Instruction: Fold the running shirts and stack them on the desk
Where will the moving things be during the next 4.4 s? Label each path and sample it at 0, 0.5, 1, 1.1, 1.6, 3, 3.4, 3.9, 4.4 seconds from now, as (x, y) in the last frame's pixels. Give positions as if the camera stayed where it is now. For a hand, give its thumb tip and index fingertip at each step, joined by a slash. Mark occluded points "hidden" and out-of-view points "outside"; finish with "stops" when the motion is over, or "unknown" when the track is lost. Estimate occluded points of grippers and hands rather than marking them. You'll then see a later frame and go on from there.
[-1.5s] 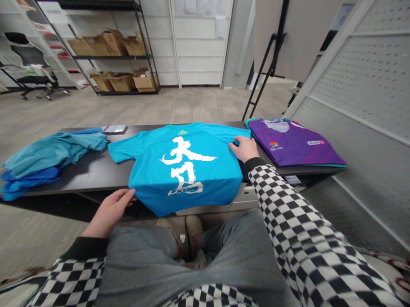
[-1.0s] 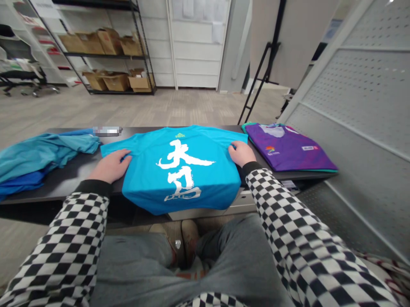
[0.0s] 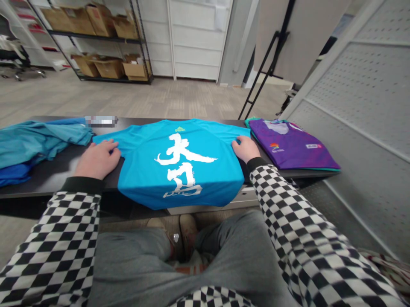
bright blue running shirt with white characters: (179, 159) (178, 159) (178, 159) (179, 159) (179, 160) (187, 160) (185, 160) (183, 160) (181, 160)
left hand: (118, 149)/(118, 144) (115, 151)/(112, 146) (116, 155)/(112, 145) (116, 157)/(112, 145) (112, 152)/(107, 148) (113, 155)/(116, 146) (139, 145)/(135, 135) (149, 137)/(147, 129) (160, 129)/(157, 124)
right hand: (234, 141)/(235, 141) (236, 141)/(234, 142) (239, 144)/(235, 139) (239, 144)/(235, 139) (243, 143)/(240, 140) stops

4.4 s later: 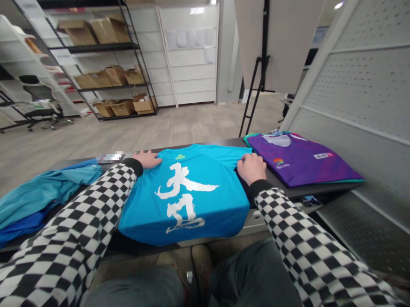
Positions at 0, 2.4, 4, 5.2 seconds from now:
bright blue running shirt with white characters: (183, 186) (188, 173) (178, 186) (179, 186)
right hand: (242, 160)/(242, 160) (246, 157)/(240, 159) (235, 159)/(232, 162) (236, 159)/(232, 162)

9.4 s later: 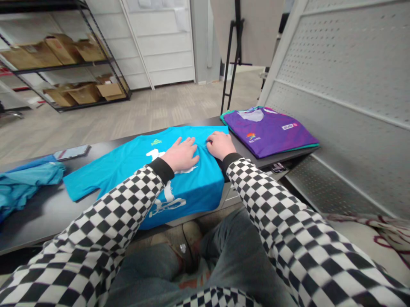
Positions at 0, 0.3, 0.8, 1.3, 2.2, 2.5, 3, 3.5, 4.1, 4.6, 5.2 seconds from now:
left hand: (201, 157)/(199, 147) (215, 170)/(210, 153) (212, 170)/(207, 154) (212, 173)/(206, 154) (214, 170)/(208, 153) stops
right hand: (209, 142)/(207, 143) (209, 141)/(208, 143) (214, 142)/(210, 140) (213, 141)/(208, 139) (214, 161)/(218, 162) (216, 154)/(217, 157) (212, 162)/(216, 166) (215, 162)/(224, 164) (223, 162)/(229, 166) (221, 164)/(223, 168) (225, 163)/(229, 166)

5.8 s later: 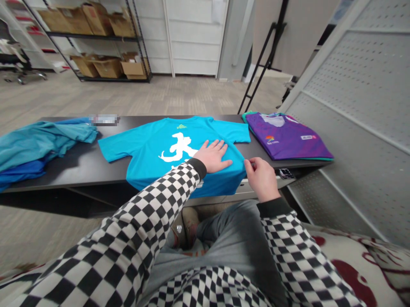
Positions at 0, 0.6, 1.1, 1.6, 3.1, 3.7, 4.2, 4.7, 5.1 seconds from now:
bright blue running shirt with white characters: (181, 153) (181, 153) (181, 152) (181, 153) (180, 153) (178, 157) (187, 159) stops
left hand: (233, 161)/(228, 145) (232, 162)/(228, 145) (230, 160)/(227, 145) (228, 162)/(227, 146) (241, 166)/(238, 150) (244, 195)/(252, 178) (112, 175)/(116, 175) (122, 150)/(124, 147) (133, 135)/(133, 130)
right hand: (247, 161)/(247, 165) (241, 153)/(241, 146) (232, 159)/(229, 148) (236, 134)/(235, 128) (238, 136)/(233, 134) stops

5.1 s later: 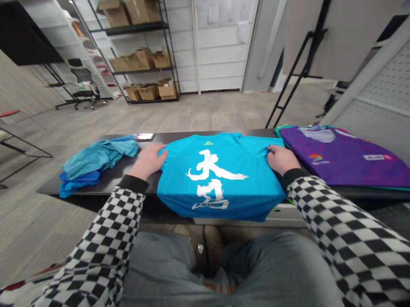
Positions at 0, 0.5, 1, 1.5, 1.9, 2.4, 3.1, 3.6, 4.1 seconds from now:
bright blue running shirt with white characters: (211, 172) (207, 171) (204, 170) (207, 168) (206, 169) (207, 167) (204, 165) (202, 168) (204, 168)
left hand: (166, 151)/(165, 146) (182, 146)/(179, 139) (185, 148)/(182, 140) (187, 144)/(183, 136) (193, 139)/(189, 135) (248, 141)/(242, 132) unknown

